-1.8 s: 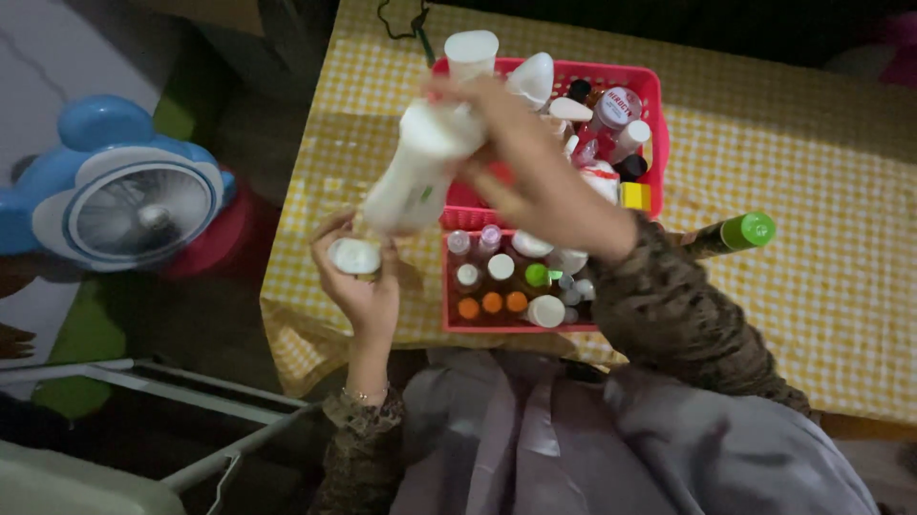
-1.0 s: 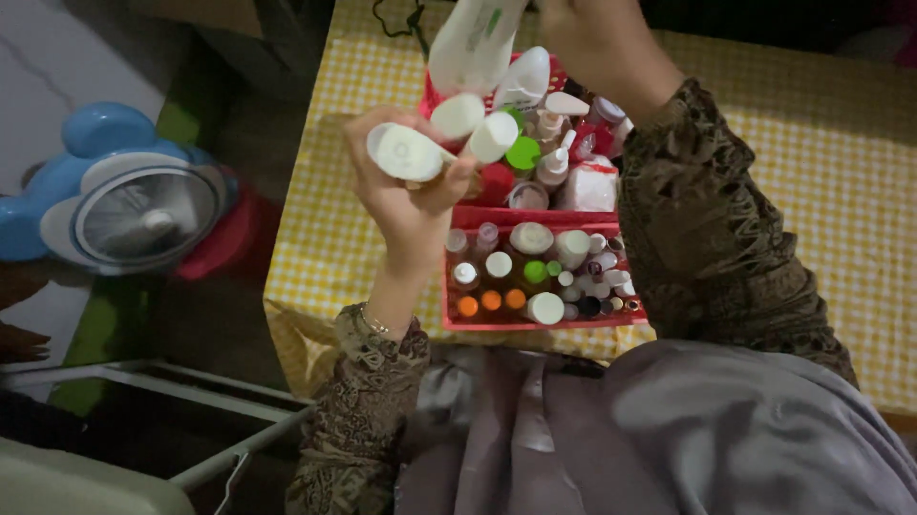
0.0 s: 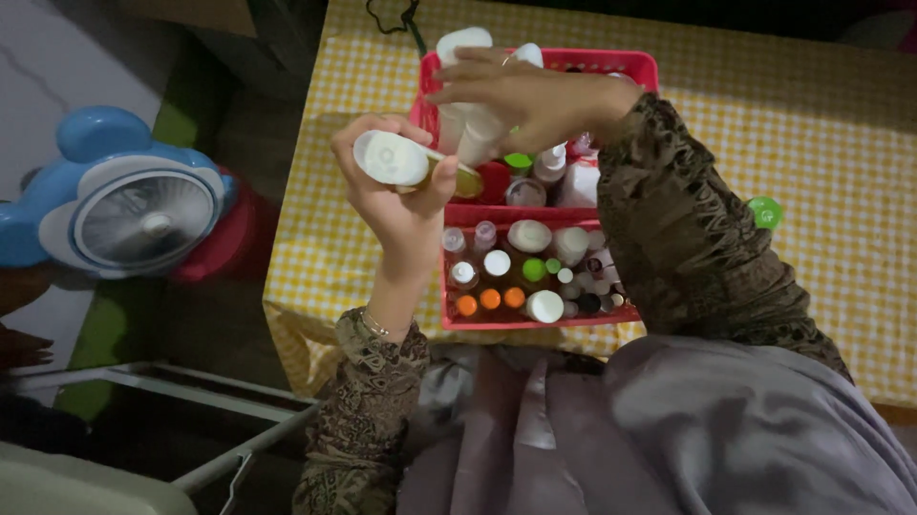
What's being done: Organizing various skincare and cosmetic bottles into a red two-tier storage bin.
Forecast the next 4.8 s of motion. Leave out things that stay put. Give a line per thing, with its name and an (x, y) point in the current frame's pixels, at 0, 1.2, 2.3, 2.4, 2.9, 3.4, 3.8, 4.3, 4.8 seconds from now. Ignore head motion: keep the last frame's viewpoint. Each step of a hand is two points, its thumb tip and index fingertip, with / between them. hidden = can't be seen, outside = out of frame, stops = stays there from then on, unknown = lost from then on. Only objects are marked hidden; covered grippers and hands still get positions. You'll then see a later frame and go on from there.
white lotion bottle: (450, 123) (462, 96) stops
white lotion bottle: (484, 134) (468, 129) (468, 129) (468, 129) (468, 129) (477, 136) (472, 133) (463, 146) (463, 146)
amber bottle with white oval cap: (407, 163) (443, 170) (487, 168) (501, 170) (490, 169) (481, 196) stops
dark bottle with green cap: (759, 215) (759, 215) (759, 215) (759, 215) (759, 215) (759, 215) (759, 215) (745, 234) (805, 171)
bottle with flat red cap: (491, 180) (493, 176) (512, 195) (512, 198) (520, 196) (516, 206) stops
left hand: (457, 156)/(396, 126) (448, 178)/(401, 127) (485, 181)/(466, 139) (495, 187)/(481, 148) (483, 187)/(469, 156) (488, 162)/(460, 100) (474, 161)/(457, 99) (569, 224)/(533, 173) (568, 229)/(538, 181)
right hand: (483, 158)/(435, 98) (496, 206)/(489, 164) (515, 213)/(504, 180) (515, 208)/(509, 180) (519, 207)/(517, 188) (568, 211)/(569, 193) (725, 245)/(747, 228) (721, 255)/(775, 217) (808, 190)/(888, 173)

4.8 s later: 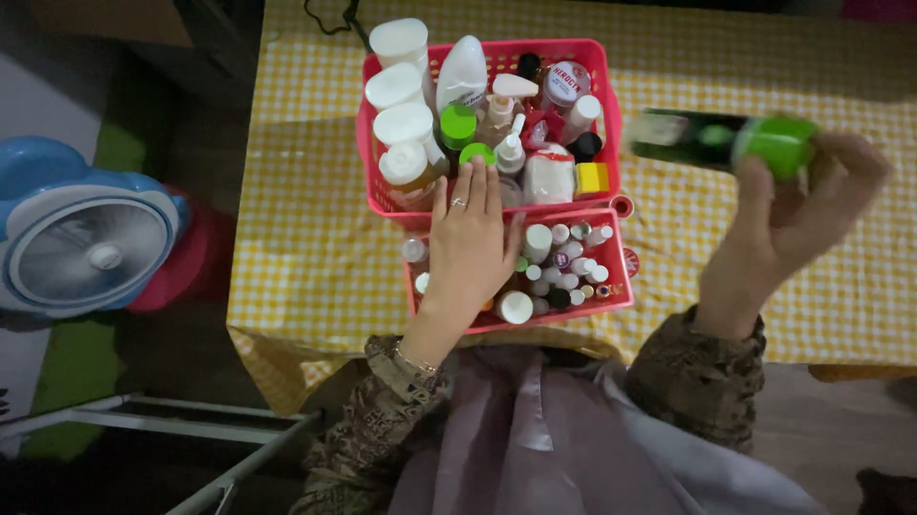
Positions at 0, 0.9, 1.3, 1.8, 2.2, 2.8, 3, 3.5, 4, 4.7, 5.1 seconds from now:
white lotion bottle: (397, 90) (397, 90) (397, 90) (397, 90) (397, 90) (397, 90) (397, 90) (397, 90) (402, 89) (405, 66) (400, 67)
dark bottle with green cap: (724, 142) (449, 140) (439, 147) (445, 152) (443, 164) stops
small red bottle with white-rimmed cap: (620, 207) (620, 207) (620, 207) (620, 207) (620, 207) (620, 207) (620, 207) (620, 207) (620, 207) (626, 203) (647, 250)
left hand: (521, 216)/(487, 169) (520, 223)/(500, 183) (520, 228)/(501, 198) (523, 225)/(500, 212) (522, 227)/(501, 206) (535, 218)/(495, 168) (532, 211)/(490, 171) (429, 135)/(413, 57) (410, 144)/(391, 74) (427, 66)/outside (412, 71)/(398, 2)
right hand: (741, 160)/(810, 138) (447, 170)/(455, 134) (437, 175)/(439, 146) (447, 177)/(448, 155) (446, 164)/(468, 166) (724, 185)/(682, 181) (736, 227)/(701, 222) (669, 265)/(663, 252) (611, 278)/(617, 253) (622, 239)/(615, 200) (637, 262)/(632, 232)

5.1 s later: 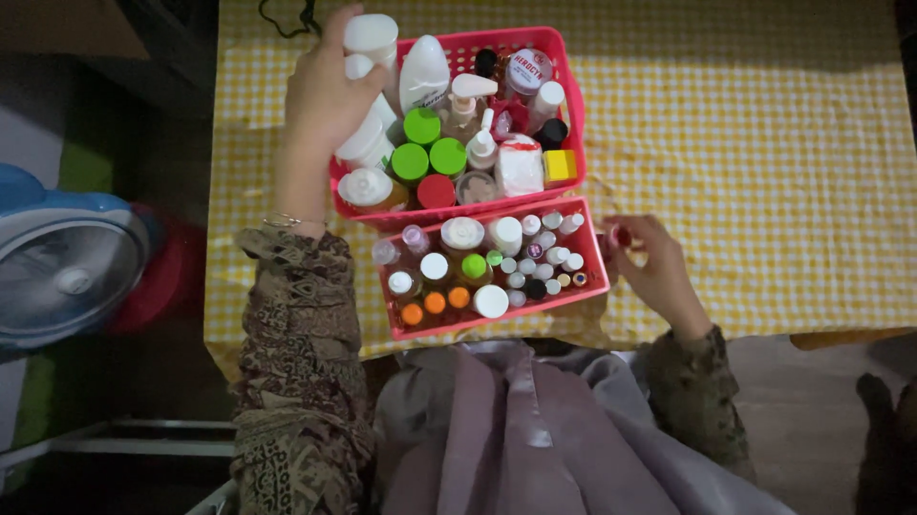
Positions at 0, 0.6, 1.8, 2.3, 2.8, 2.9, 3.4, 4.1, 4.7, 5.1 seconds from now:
white lotion bottle: (372, 40) (376, 61) stops
white lotion bottle: (364, 73) (360, 100) stops
small red bottle with white-rimmed cap: (616, 237) hidden (585, 252) (549, 192) (518, 169) (548, 167) (481, 180) stops
left hand: (375, 76)/(356, 10) (397, 166)/(307, 84) (497, 318)/(497, 277) (497, 320)/(495, 287) (492, 321)/(493, 282) (484, 315)/(479, 283) (454, 246)/(413, 204) (452, 253)/(418, 204) stops
right hand: (609, 250)/(602, 221) (568, 295)/(587, 237) (575, 269)/(568, 234) (544, 215)/(531, 172) (509, 196)/(504, 147) (539, 194)/(538, 145) (476, 203)/(470, 171) (486, 204)/(478, 183) (489, 200)/(478, 187) (493, 202)/(475, 183)

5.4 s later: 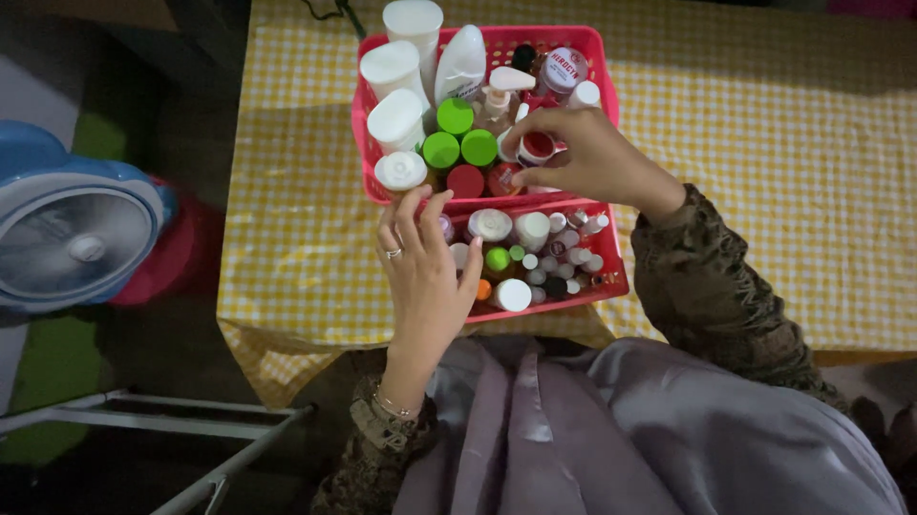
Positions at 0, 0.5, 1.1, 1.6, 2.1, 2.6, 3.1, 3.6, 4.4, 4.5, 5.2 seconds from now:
small red bottle with white-rimmed cap: (524, 157) (512, 170) (504, 181) (496, 185) stops
small pink spray bottle: (446, 227) (446, 227) (446, 227) (446, 227) (446, 227) (446, 227) (443, 239) (468, 234) (451, 264) (443, 256) hidden
small clear spray bottle: (415, 244) (415, 244) (415, 244) (415, 244) (415, 244) (415, 244) (415, 244) (416, 249) (377, 256) (369, 260) (394, 263)
left hand: (478, 238)/(452, 193) (479, 240)/(453, 193) (480, 243)/(453, 196) (448, 275)/(421, 222) (436, 285)/(427, 228) (427, 271)/(418, 229) (396, 260)/(414, 231) (419, 261)/(413, 223) (359, 271)/(361, 226) (352, 277)/(352, 230) (385, 279)/(393, 234)
right hand: (519, 183)/(508, 147) (525, 188)/(500, 148) (530, 187)/(511, 188) (507, 249)/(495, 226) (473, 262)/(472, 234) (469, 283)/(470, 252) (460, 242)/(443, 230) (490, 246)/(469, 215) (469, 273)/(458, 253) (460, 266)/(447, 242) (429, 230)/(423, 226)

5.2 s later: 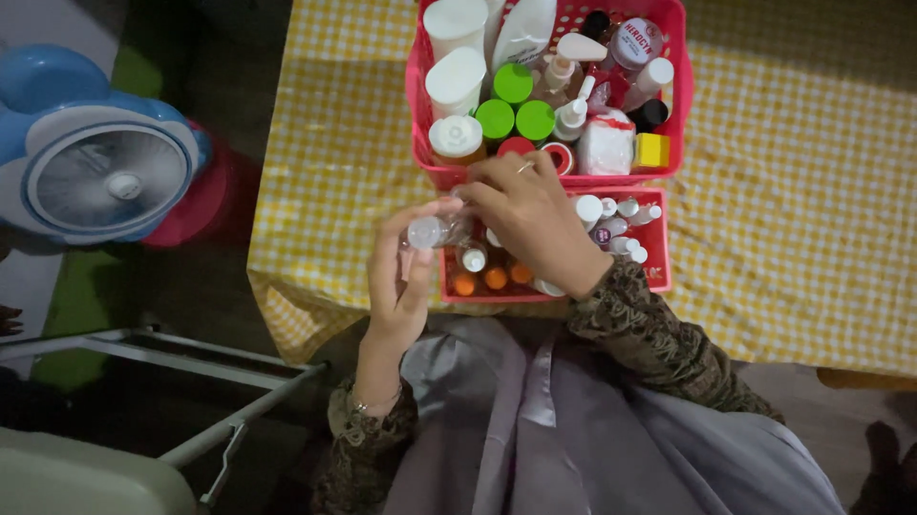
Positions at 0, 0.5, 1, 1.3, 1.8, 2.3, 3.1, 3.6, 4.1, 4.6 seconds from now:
small clear spray bottle: (436, 232) (486, 222) (485, 202) (487, 207) (484, 217) stops
left hand: (427, 247)/(438, 202) (484, 232)/(497, 197) (441, 218)/(444, 178) (476, 249)/(452, 190) (478, 253)/(446, 193) (451, 275)/(419, 233) (472, 286)/(457, 271) (513, 283)/(519, 257) (509, 286)/(520, 267) (532, 270)/(551, 247)
right hand: (471, 201)/(465, 196) (500, 244)/(482, 191) (479, 219)/(481, 185) (488, 218)/(485, 193) (497, 260)/(495, 225) (523, 279)/(521, 254) (515, 292)/(517, 258) (542, 302)/(551, 259) (584, 236)/(607, 198) (566, 224)/(575, 195)

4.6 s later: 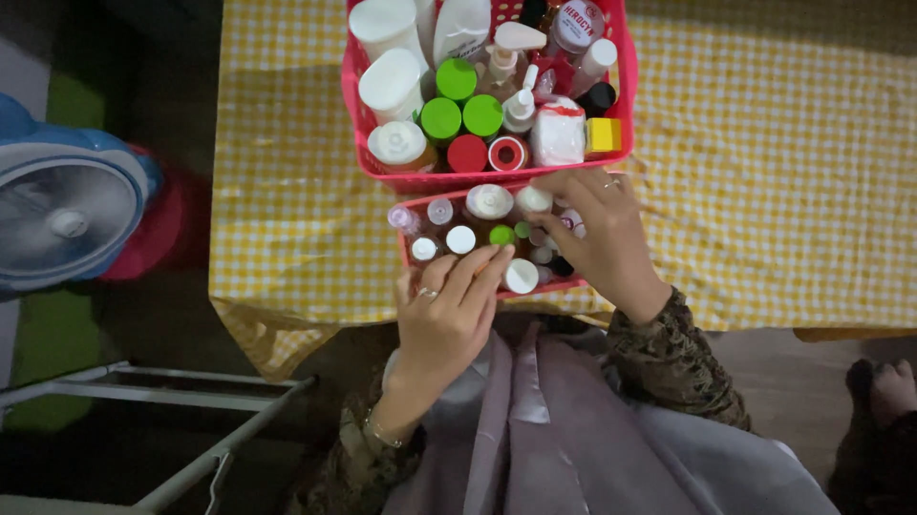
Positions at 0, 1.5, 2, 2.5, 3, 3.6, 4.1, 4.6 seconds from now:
slim vial with light green cap: (523, 230) (592, 224) (567, 228) (549, 235) stops
small clear bottle with black cap: (562, 266) (562, 266) (562, 266) (562, 266) (562, 266) (568, 275) (563, 272) (605, 264)
left hand: (496, 271)/(514, 246) (552, 286)/(541, 256) (540, 284)/(530, 264) (542, 281)/(537, 260) (542, 286)/(543, 262) (549, 288)/(558, 264) (534, 295)/(548, 263) (525, 293)/(529, 268)
right hand: (530, 216)/(536, 187) (608, 229)/(605, 207) (594, 229)/(576, 215) (557, 241)/(552, 236) (614, 254)/(618, 228) (565, 298)/(570, 262) (557, 281)/(561, 263) (632, 259)/(632, 236)

